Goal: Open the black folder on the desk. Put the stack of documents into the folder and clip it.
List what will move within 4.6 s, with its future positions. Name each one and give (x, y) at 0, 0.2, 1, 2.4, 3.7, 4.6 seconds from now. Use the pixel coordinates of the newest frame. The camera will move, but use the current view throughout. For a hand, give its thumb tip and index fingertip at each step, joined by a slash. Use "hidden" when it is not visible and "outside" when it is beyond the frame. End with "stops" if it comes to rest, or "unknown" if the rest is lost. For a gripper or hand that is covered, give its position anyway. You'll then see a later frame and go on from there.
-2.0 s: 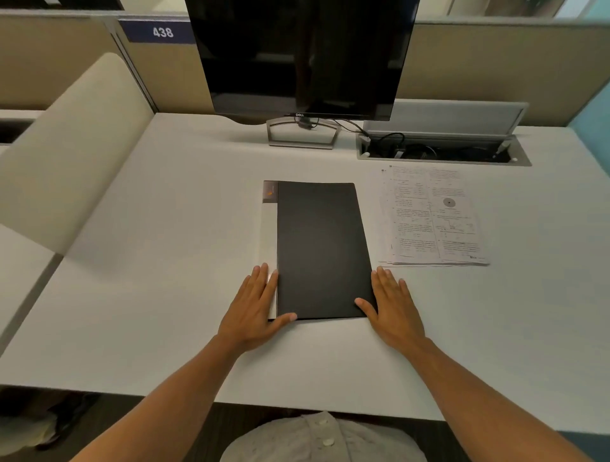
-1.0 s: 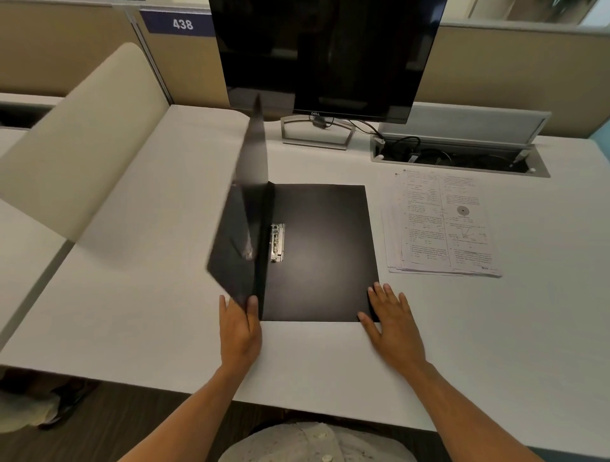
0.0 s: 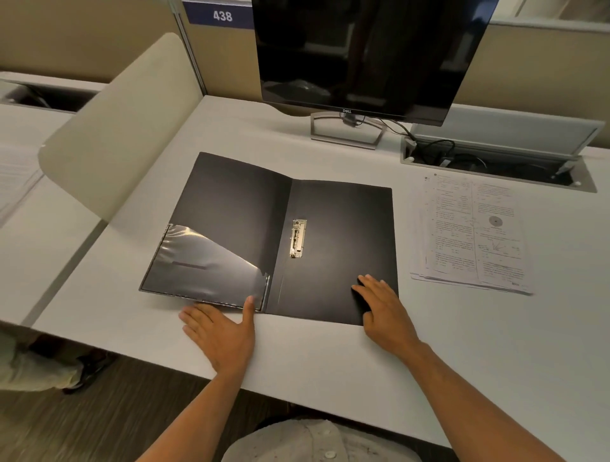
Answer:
left hand: (249, 298)/(195, 304) (249, 298)/(191, 288) (304, 273)/(291, 249) (282, 242)/(290, 236) (306, 201)/(302, 190) (436, 257)/(411, 234)
right hand: (369, 308)/(356, 282) (359, 295)/(355, 282) (356, 293)/(363, 268) (356, 293)/(362, 270) (355, 292)/(361, 269) (497, 279)/(513, 261)

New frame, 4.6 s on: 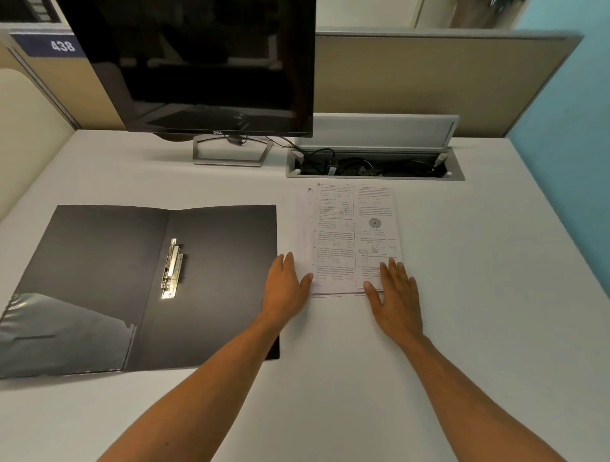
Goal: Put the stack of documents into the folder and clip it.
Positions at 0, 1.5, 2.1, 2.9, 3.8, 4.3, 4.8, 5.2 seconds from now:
stack of printed documents: (351, 237) (344, 232) (280, 255) (247, 278) (237, 278) (230, 283) (227, 281) (226, 280)
left hand: (309, 272)/(286, 252) (317, 259)/(304, 241) (235, 290)/(225, 266) (139, 287)/(142, 282) (156, 291)/(159, 272) (156, 291)/(159, 272) (160, 292)/(160, 272) (163, 293)/(162, 271)
right hand: (369, 284)/(386, 262) (390, 275)/(399, 264) (312, 279)/(311, 264) (271, 302)/(273, 281) (261, 300)/(263, 281) (251, 296)/(251, 278) (243, 296)/(250, 275) (241, 292)/(247, 271)

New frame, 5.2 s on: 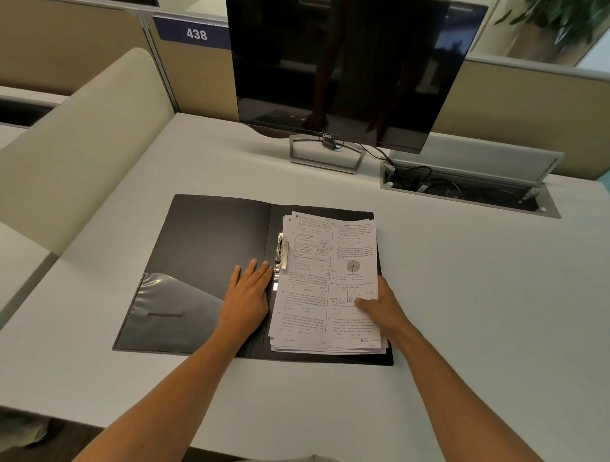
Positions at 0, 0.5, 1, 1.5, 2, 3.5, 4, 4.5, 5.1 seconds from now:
left hand: (273, 286)/(270, 264) (275, 287)/(270, 264) (272, 285)/(270, 264) (273, 285)/(270, 265) (269, 290)/(273, 280) (289, 245)/(289, 232) (306, 229)/(298, 206) (310, 234)/(303, 210) (310, 234)/(303, 216)
right hand: (353, 297)/(359, 277) (359, 284)/(365, 277) (370, 269)/(369, 261) (365, 270)/(369, 250) (367, 274)/(372, 257) (309, 357)/(308, 308) (291, 351)/(284, 312) (295, 353)/(278, 324) (297, 353)/(277, 339)

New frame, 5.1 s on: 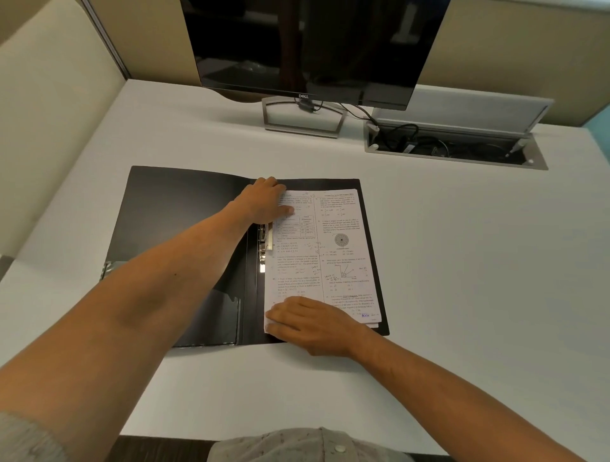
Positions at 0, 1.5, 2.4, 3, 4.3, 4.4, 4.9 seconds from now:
left hand: (294, 209)/(285, 189) (330, 216)/(324, 190) (322, 208)/(312, 190) (321, 207)/(311, 192) (339, 207)/(328, 189) (339, 208)/(328, 189) (315, 191)/(307, 176)
right hand: (292, 334)/(270, 323) (346, 331)/(322, 322) (324, 365)/(313, 352) (325, 361)/(314, 341) (363, 352)/(353, 330) (362, 352)/(354, 329) (380, 312)/(373, 302)

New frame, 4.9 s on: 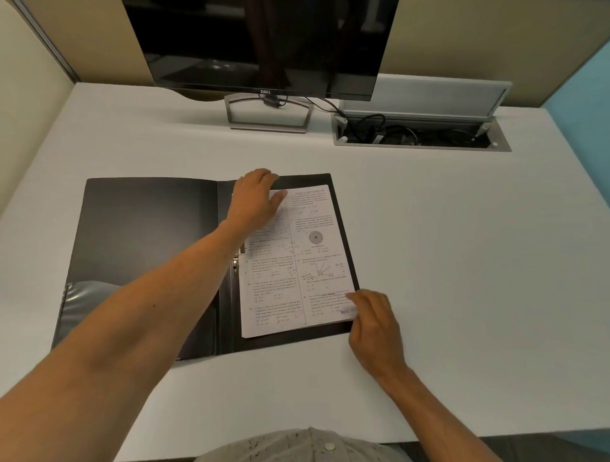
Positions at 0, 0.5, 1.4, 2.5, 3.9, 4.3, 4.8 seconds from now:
left hand: (285, 189)/(276, 175) (230, 214)/(234, 215) (230, 224)/(227, 213) (229, 231)/(232, 228) (247, 285)/(240, 275) (247, 284)/(238, 278) (256, 283)/(250, 270)
right hand: (357, 307)/(350, 298) (342, 259)/(341, 248) (329, 261)/(335, 248) (335, 266)/(337, 253) (336, 267)/(337, 250) (337, 267)/(338, 248) (313, 294)/(325, 260)

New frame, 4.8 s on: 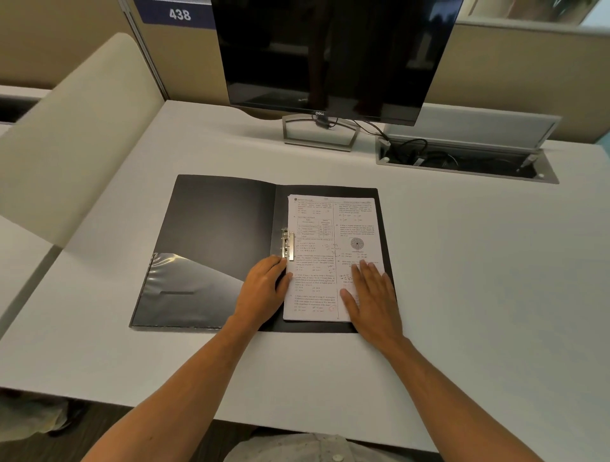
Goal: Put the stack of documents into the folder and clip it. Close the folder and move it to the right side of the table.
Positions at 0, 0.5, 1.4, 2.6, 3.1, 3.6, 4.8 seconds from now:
black folder: (271, 255) (271, 255) (352, 243) (414, 257) (412, 261) (452, 261) outside
left hand: (293, 275)/(288, 264) (252, 239)/(238, 224) (267, 175)/(263, 171) (371, 254)/(352, 240) (362, 251)/(346, 240) (405, 250)/(388, 234) (584, 252)/(561, 239)
right hand: (344, 292)/(358, 263) (391, 288)/(410, 262) (409, 290)/(427, 265) (464, 277)/(459, 267) (460, 288)/(463, 269) (496, 287)/(501, 273) outside

